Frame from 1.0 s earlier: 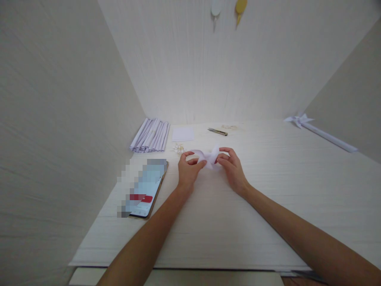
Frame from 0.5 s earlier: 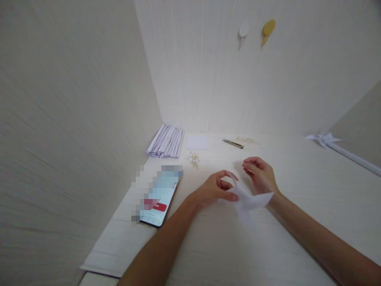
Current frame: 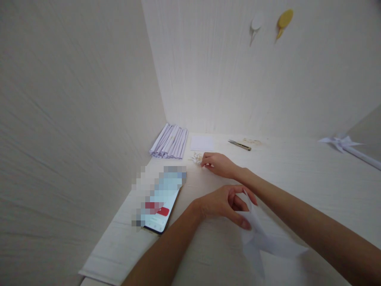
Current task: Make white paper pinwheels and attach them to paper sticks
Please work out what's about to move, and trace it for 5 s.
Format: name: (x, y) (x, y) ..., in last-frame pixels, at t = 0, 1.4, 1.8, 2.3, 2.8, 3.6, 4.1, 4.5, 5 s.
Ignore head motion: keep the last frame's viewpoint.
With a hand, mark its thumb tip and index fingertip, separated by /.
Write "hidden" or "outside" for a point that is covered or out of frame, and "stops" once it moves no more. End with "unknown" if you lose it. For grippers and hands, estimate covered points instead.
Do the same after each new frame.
white paper pinwheel head: (262, 237) (251, 207) (229, 169) (228, 165) (232, 172) stops
small wooden pin with paper head: hidden hidden (239, 166) (249, 167) (237, 177) stops
left hand: (251, 232)/(256, 205) (246, 205)/(242, 184) (226, 172)/(218, 162) (225, 170)/(213, 164) (231, 175)/(219, 167) (230, 177)/(220, 168) (229, 177)/(221, 168) (229, 176)/(218, 167) (229, 177)/(222, 167)
right hand: (207, 166)/(203, 169) (218, 161)/(218, 161) (238, 164)/(238, 165) (252, 170)/(247, 173) (239, 178)/(237, 185) (237, 179)/(235, 188) stops

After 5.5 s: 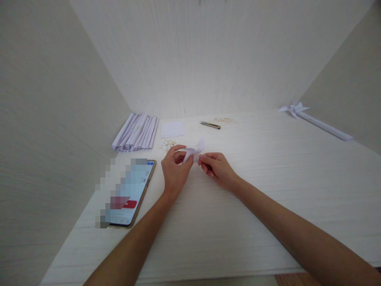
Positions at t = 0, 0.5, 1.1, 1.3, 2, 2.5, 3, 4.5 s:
left hand: (193, 156)/(187, 148) (195, 157)/(194, 153) (195, 158)/(194, 156) (195, 158)/(194, 156) (197, 159)/(197, 156) (195, 158)/(195, 155) (195, 158)/(196, 155) (192, 156)/(193, 153)

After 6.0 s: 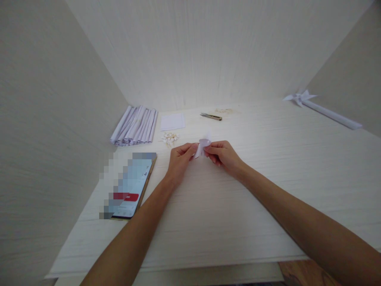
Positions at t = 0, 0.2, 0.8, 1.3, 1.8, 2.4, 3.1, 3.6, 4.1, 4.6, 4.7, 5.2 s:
left hand: (198, 146)/(202, 148) (201, 148)/(204, 147) (203, 150)/(205, 148) (207, 152)/(208, 144) (197, 144)/(196, 147) (201, 146)/(202, 152) (197, 149)/(197, 139) (197, 150)/(203, 140) (185, 142)/(187, 139) (182, 139)/(184, 145) (182, 140)/(184, 150) (184, 141)/(183, 152)
right hand: (204, 149)/(208, 156) (204, 150)/(208, 157) (205, 151)/(211, 160) (206, 148)/(210, 156) (204, 146)/(210, 139) (201, 150)/(201, 143) (202, 146)/(201, 141) (202, 146)/(201, 142) (203, 144)/(203, 142) (203, 146)/(202, 144) (203, 147)/(202, 145) (201, 147)/(198, 146)

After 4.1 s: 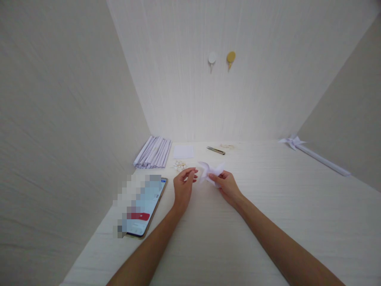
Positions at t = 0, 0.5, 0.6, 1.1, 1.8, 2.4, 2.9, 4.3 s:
white paper pinwheel head: (210, 172) (208, 173) (209, 173) (207, 176) (206, 177) (205, 178) (206, 178) (235, 159)
left hand: (194, 172)/(196, 169) (192, 169)/(193, 174) (191, 170)/(193, 178) (193, 171)/(192, 180) (156, 150)/(160, 151) (161, 154)/(163, 156) (154, 151)/(156, 153) (221, 197)/(215, 184)
right hand: (208, 175)/(208, 174) (208, 177)/(207, 175) (208, 178)/(207, 176) (206, 178)/(204, 176) (206, 179)/(205, 178) (206, 179)/(204, 177) (206, 180)/(204, 178) (235, 162)/(236, 163)

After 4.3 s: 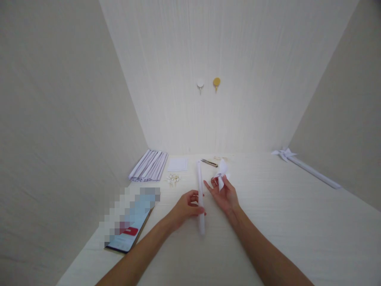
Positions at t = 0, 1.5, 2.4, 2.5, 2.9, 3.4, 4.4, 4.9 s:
white paper pinwheel head: (221, 172) (216, 176) (212, 178) (212, 178) (211, 178) (211, 178) (211, 177) (196, 169)
rolled white paper stick: (201, 198) (200, 219) (200, 221) (199, 222) (200, 221) (199, 221) (200, 220) (197, 210)
left hand: (206, 211)/(203, 197) (208, 214)/(207, 210) (209, 216)/(208, 214) (209, 215)/(208, 213) (208, 216)/(208, 213) (208, 217)/(208, 214) (209, 215)/(209, 213) (202, 201)/(202, 201)
right hand: (221, 175)/(222, 177) (217, 176)/(215, 178) (213, 178)/(211, 178) (212, 178)/(211, 178) (212, 177)/(210, 179) (212, 178)/(211, 180) (212, 178)/(210, 181) (214, 175)/(210, 177)

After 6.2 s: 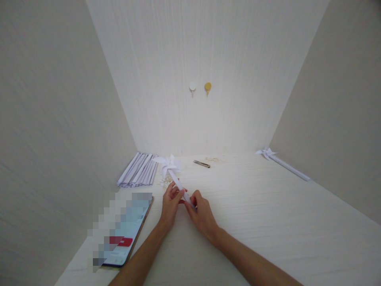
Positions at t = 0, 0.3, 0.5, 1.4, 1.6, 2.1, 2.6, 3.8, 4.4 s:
white paper pinwheel head: (168, 164) (181, 154) (209, 151) (253, 154) (260, 155) stops
rolled white paper stick: (180, 188) (198, 176) (228, 168) (270, 167) (277, 167) (277, 166) (275, 164) (279, 165) (279, 165)
left hand: (185, 189)/(179, 180) (185, 190)/(179, 181) (186, 191)/(182, 183) (187, 193)/(186, 190) (187, 193)/(185, 190) (187, 193)/(186, 190) (188, 193)/(186, 191) (190, 195)/(189, 191) (143, 170)/(145, 170)
right hand: (188, 204)/(191, 205) (209, 189)/(210, 190) (239, 178)/(239, 175) unknown

